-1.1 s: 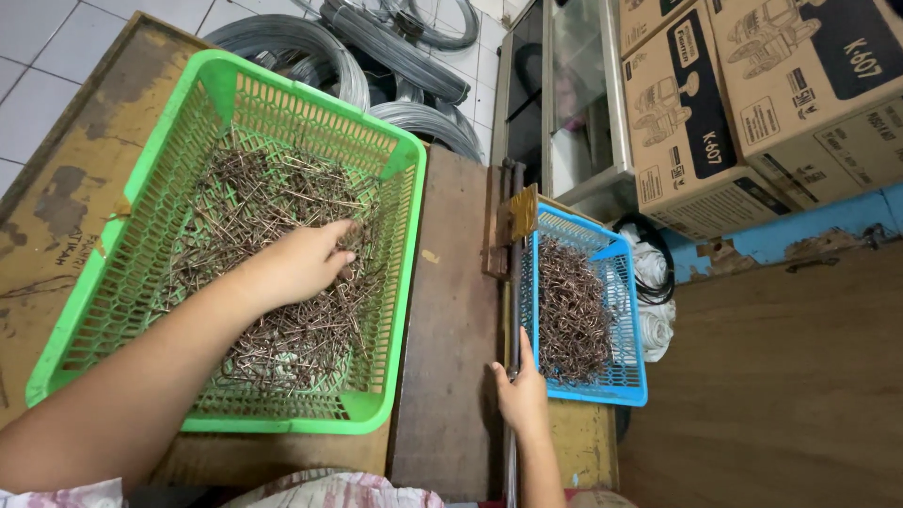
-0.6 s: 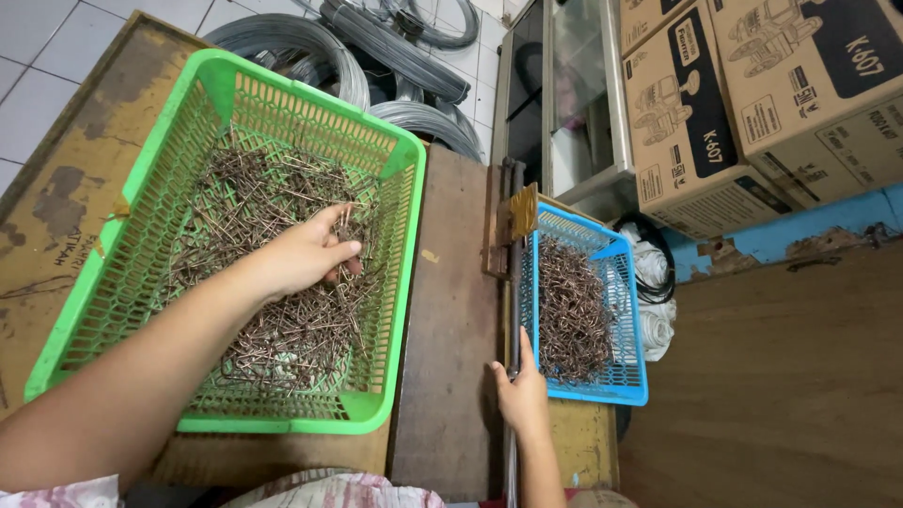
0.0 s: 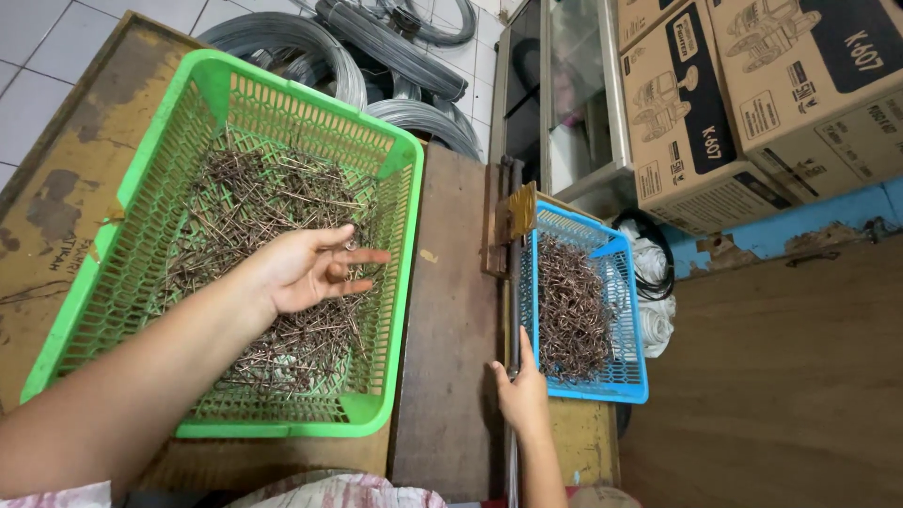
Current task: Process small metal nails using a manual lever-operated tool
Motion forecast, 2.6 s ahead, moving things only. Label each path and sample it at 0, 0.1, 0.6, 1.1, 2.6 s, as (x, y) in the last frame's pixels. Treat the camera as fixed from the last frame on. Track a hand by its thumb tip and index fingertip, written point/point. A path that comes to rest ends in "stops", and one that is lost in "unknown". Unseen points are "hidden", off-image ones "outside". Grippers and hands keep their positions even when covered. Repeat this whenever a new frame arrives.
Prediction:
small copper-colored nail: (347, 246) (353, 248) (360, 245) (367, 241) (361, 232)
left hand: (350, 228)/(351, 239) (354, 230)/(356, 240) (361, 270)/(371, 236) (363, 250)/(369, 228) (360, 243)/(355, 245)

